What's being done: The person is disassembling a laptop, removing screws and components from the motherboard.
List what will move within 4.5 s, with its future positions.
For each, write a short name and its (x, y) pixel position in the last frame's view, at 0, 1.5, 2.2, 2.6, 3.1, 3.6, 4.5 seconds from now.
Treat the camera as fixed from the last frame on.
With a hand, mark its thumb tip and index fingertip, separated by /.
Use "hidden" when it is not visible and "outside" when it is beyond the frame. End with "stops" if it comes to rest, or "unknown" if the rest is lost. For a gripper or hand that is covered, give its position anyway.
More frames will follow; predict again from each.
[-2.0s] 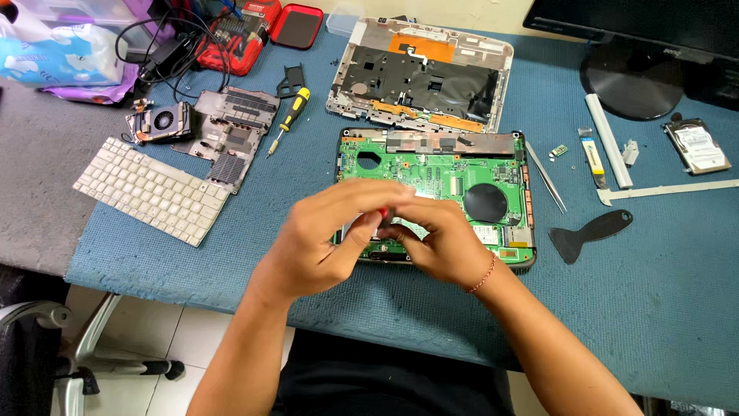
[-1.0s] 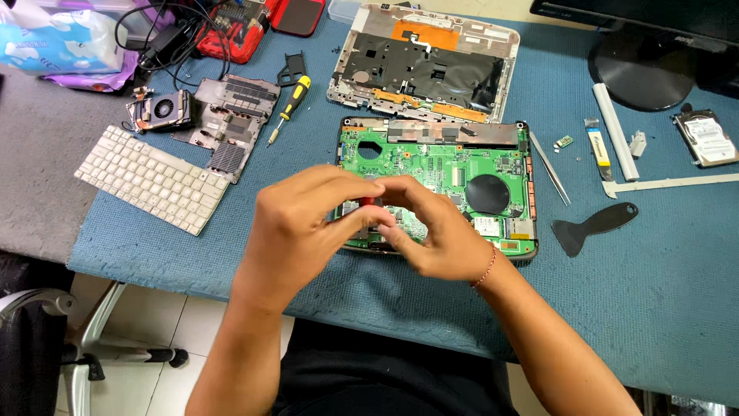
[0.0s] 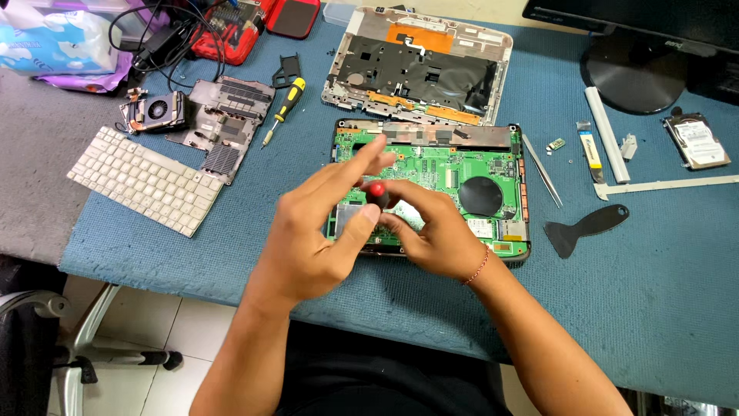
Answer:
red and black screwdriver: (378, 196) (469, 154) (476, 152) (476, 150) (473, 151) (457, 152) (454, 155)
left hand: (371, 209)/(380, 141) (361, 191)/(358, 192) (358, 243)/(366, 197) (360, 246)/(370, 201) (363, 246)/(369, 205) (370, 237)/(370, 205) (371, 235)/(366, 205)
right hand: (379, 218)/(371, 187) (461, 162)/(475, 142) (466, 161)/(482, 139) (466, 160)/(481, 136) (464, 159)/(478, 135) (451, 156)/(462, 136) (449, 160)/(458, 140)

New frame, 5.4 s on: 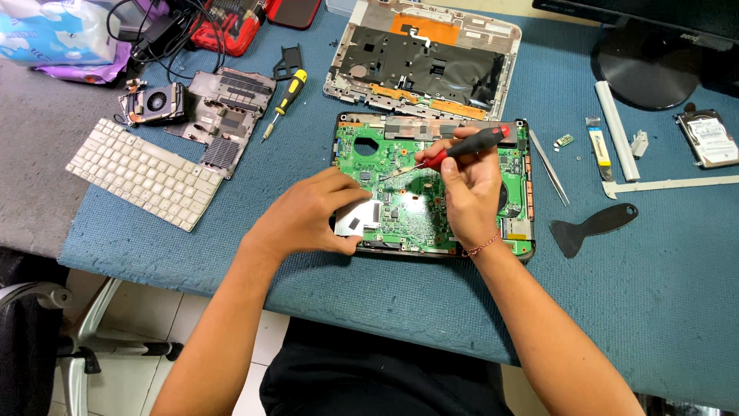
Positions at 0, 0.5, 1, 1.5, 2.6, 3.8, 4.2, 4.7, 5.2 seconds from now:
left hand: (359, 243)/(366, 198) (361, 243)/(364, 202) (358, 241)/(363, 202) (365, 240)/(367, 195) (363, 236)/(367, 197) (373, 230)/(363, 200) stops

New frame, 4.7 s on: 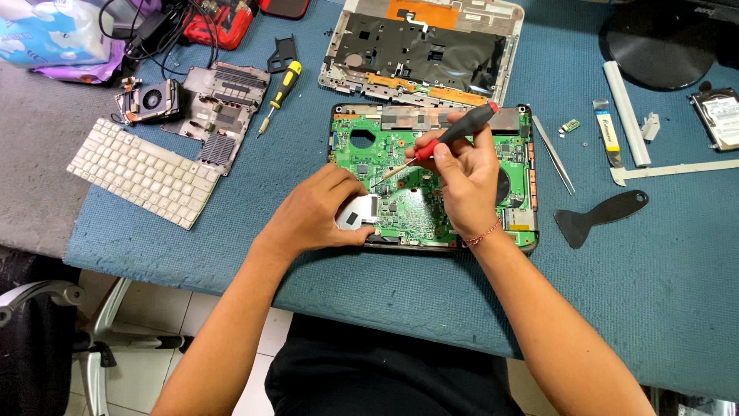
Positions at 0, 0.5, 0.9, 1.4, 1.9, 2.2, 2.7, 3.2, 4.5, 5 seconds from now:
red and black screwdriver: (445, 139) (445, 140) (445, 141) (447, 142) (447, 142) (446, 141) (447, 141) (467, 131) (542, 107) (534, 111)
small silver metal card cage: (356, 213) (355, 212) (323, 197) (284, 160) (317, 168) (316, 180) (302, 142) hidden (273, 113) (244, 43)
left hand: (370, 226)/(362, 195) (369, 223)/(362, 196) (342, 206)/(334, 178) (255, 137)/(305, 144) (326, 176)/(336, 161) (336, 193)/(325, 160) (306, 159)/(302, 125) (324, 128)/(312, 101) (283, 89)/(294, 100) (228, 42)/(237, 41)
right hand: (441, 144)/(452, 119) (442, 146)/(452, 120) (443, 146)/(454, 120) (446, 146)/(456, 121) (446, 147)/(457, 122) (447, 145)/(457, 121) (447, 145)/(457, 120) (467, 136)/(476, 113) (546, 100)/(541, 100) (541, 106)/(533, 106)

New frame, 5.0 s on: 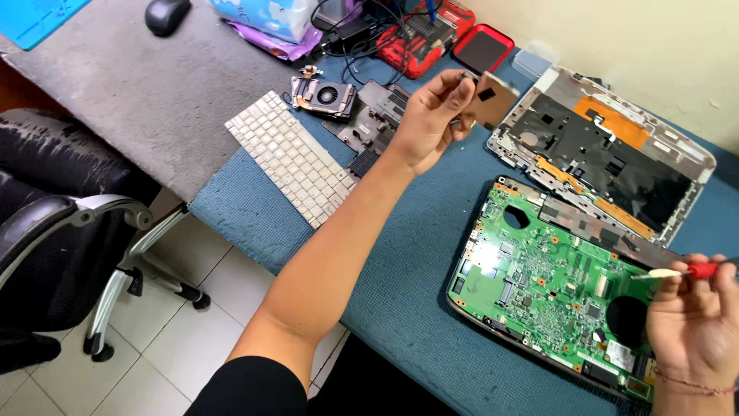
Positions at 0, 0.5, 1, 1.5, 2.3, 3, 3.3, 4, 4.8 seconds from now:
red and black screwdriver: (716, 269) (707, 266) (710, 262) (689, 275) (653, 280) (654, 288) (657, 290) (675, 292) (676, 286)
small silver metal card cage: (490, 102) (452, 121) (378, 171) stops
left hand: (466, 91)/(468, 91) (461, 83)/(470, 64) (401, 89)/(392, 103) (505, 156)/(489, 156) (554, 210)/(565, 189) (559, 228)/(556, 234) (549, 229)/(553, 224) (528, 194)/(529, 194) (379, 137)/(389, 151)
right hand: (729, 269)/(716, 264) (717, 262)/(712, 258) (720, 260)/(712, 255) (694, 271)/(692, 262) (647, 283)/(669, 270) (638, 280)/(674, 288) (644, 281)/(677, 287) (659, 286)/(697, 291) (667, 284)/(697, 283)

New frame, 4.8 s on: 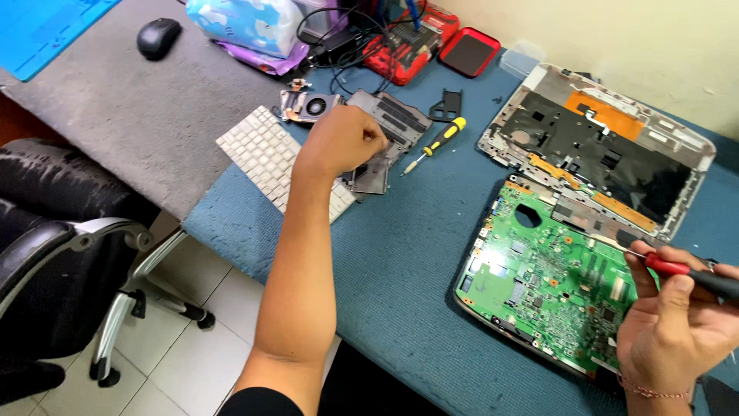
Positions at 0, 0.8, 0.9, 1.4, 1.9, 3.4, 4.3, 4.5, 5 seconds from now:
red and black screwdriver: (691, 274) outside outside outside outside (674, 293) (605, 316) (595, 318) (594, 323)
laptop base with green motherboard: (572, 283) (579, 287) (582, 283) (597, 258) (591, 265) (600, 253) stops
left hand: (370, 139)/(381, 152) (490, 217)/(493, 192) (496, 210)/(493, 189) (507, 199)/(501, 187) (501, 209)/(499, 191) (530, 247)/(534, 244) (530, 250)/(532, 245) (528, 249)/(531, 246) (597, 304)/(653, 291)
right hand: (681, 272)/(713, 269) outside outside outside outside (637, 298)/(684, 278) (568, 317)/(606, 300) (554, 313)/(600, 298) (556, 315)/(581, 304)

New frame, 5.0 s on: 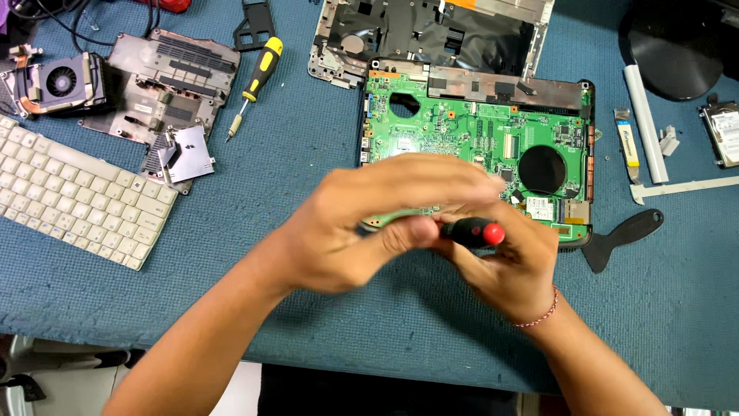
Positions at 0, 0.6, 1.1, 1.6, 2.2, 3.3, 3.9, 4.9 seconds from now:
red and black screwdriver: (464, 232) hidden hidden hidden hidden hidden (511, 164) (666, 110)
left hand: (436, 230)/(483, 195) (470, 245)/(482, 243) (519, 279)/(457, 218) (487, 140)/(516, 144) (508, 138)/(591, 153) (535, 163)/(507, 138) (513, 161)/(505, 149) (500, 116)/(482, 113)
right hand: (432, 238)/(450, 218) (444, 250)/(448, 246) (467, 236)/(458, 234) (492, 173)/(482, 160) (491, 176)/(494, 158) (466, 182)/(486, 173) (475, 193)/(487, 186) (643, 117)/(674, 97)

